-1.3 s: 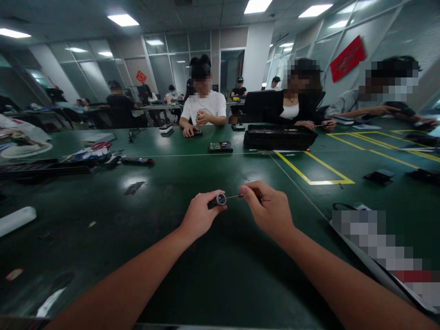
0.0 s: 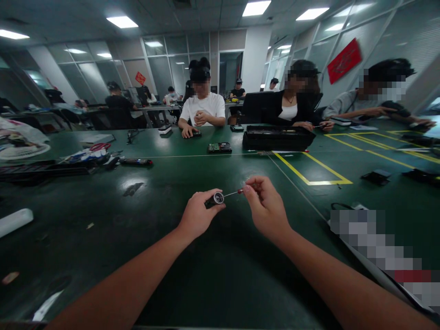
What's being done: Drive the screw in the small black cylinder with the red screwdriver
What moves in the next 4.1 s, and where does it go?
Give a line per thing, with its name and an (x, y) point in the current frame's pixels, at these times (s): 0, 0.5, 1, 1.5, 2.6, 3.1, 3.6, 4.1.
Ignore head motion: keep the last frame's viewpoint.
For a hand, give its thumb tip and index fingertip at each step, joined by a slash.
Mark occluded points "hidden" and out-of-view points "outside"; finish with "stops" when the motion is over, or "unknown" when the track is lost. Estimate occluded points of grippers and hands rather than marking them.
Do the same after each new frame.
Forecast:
red screwdriver: (239, 192) (245, 189) (238, 193) (240, 194) (246, 188) (245, 188) (243, 191) (249, 188)
small black cylinder: (215, 200) (218, 201) (216, 200) (215, 201) (218, 201) (215, 200) (216, 201) (210, 193)
left hand: (223, 206)/(224, 192) (224, 207)/(226, 193) (222, 206)/(224, 193) (223, 207)/(224, 194) (223, 207)/(226, 194) (222, 206)/(224, 192) (221, 208)/(224, 194) (218, 196)/(217, 188)
right hand: (247, 186)/(245, 184) (252, 179)/(248, 184) (242, 191)/(240, 187) (246, 188)/(239, 186) (255, 178)/(251, 183) (254, 182)/(249, 184) (250, 185)/(247, 186) (257, 182)/(254, 182)

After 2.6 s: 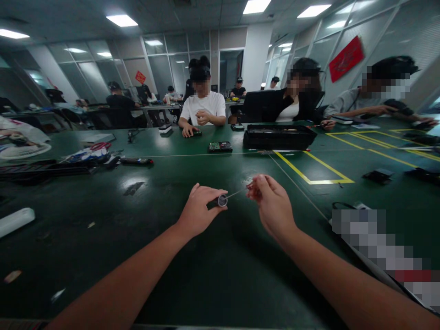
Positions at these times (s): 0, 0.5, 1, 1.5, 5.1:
small black cylinder: (219, 201) (215, 200) (216, 200) (210, 192) hidden
left hand: (224, 206)/(226, 193) (222, 206)/(224, 192) (221, 207)/(224, 193) (218, 196)/(217, 187) unknown
right hand: (256, 177)/(252, 183) (254, 181)/(250, 183) (250, 184)/(248, 185) (257, 181)/(254, 181) (247, 186)/(243, 187)

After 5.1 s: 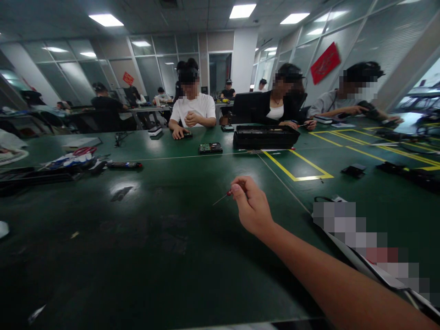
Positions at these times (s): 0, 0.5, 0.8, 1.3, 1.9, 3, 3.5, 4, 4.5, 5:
red screwdriver: (229, 193) (228, 193) (229, 193) (237, 181) (242, 192) (231, 195) (232, 193) (233, 190) (233, 190) (239, 185)
small black cylinder: hidden hidden hidden (170, 196) (220, 209) (215, 208) (216, 209) (213, 206) stops
right hand: (233, 186)/(230, 187) (233, 186)/(230, 188) (234, 186)/(231, 187) (245, 179)/(242, 176) (249, 182)/(245, 186) (236, 188)/(232, 174) (238, 188)/(231, 172) (241, 183)/(235, 169) (240, 182)/(236, 180) (249, 173)/(241, 179)

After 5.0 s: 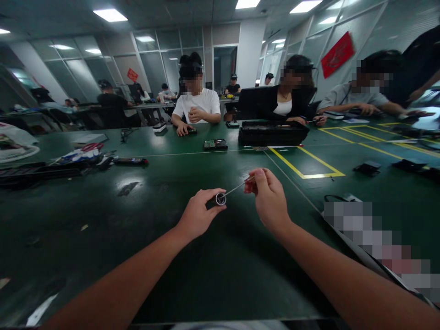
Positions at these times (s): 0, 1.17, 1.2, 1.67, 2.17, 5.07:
red screwdriver: (246, 182) (237, 187) (238, 187) (239, 185) (241, 182) (236, 188)
small black cylinder: (217, 200) (214, 201) (214, 201) (212, 200) (201, 188) hidden
left hand: (223, 206)/(226, 191) (221, 207)/(223, 192) (221, 207)/(223, 192) (219, 206)/(221, 192) (214, 186)/(211, 189) unknown
right hand: (257, 169)/(248, 175) (243, 180)/(240, 181) (243, 181)/(239, 182) (244, 178)/(241, 181) (247, 176)/(243, 178) (239, 179)/(235, 183)

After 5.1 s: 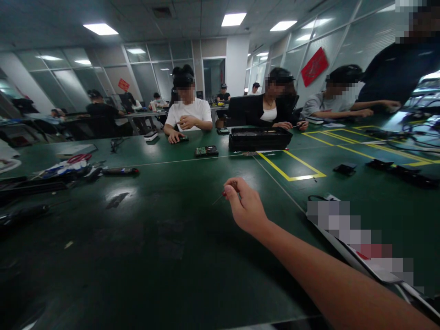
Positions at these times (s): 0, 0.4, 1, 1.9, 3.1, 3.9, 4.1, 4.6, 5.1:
red screwdriver: (224, 194) (225, 193) (240, 191) (225, 194) (226, 193) (227, 195) (228, 193) (226, 194) (232, 190)
small black cylinder: hidden (84, 224) (213, 209) (206, 206) (207, 208) (208, 208) (206, 208) (204, 206) (208, 207)
right hand: (227, 186)/(224, 190) (227, 185)/(223, 180) (248, 182)/(241, 185) (223, 195)/(222, 181) (236, 186)/(230, 171) (230, 185)/(227, 190) (233, 189)/(230, 181) (232, 186)/(230, 183) (238, 179)/(233, 185)

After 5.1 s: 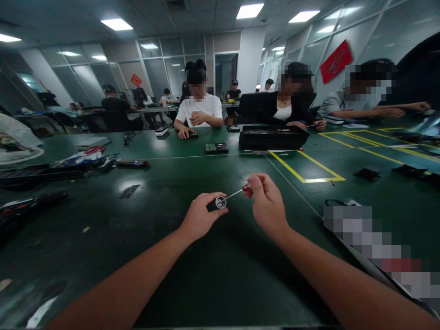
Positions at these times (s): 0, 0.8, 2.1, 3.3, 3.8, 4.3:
right hand: (252, 177)/(246, 183) (245, 185)/(241, 180) (255, 173)/(250, 182) (242, 183)/(238, 186) (243, 184)/(241, 178) (253, 175)/(247, 181)

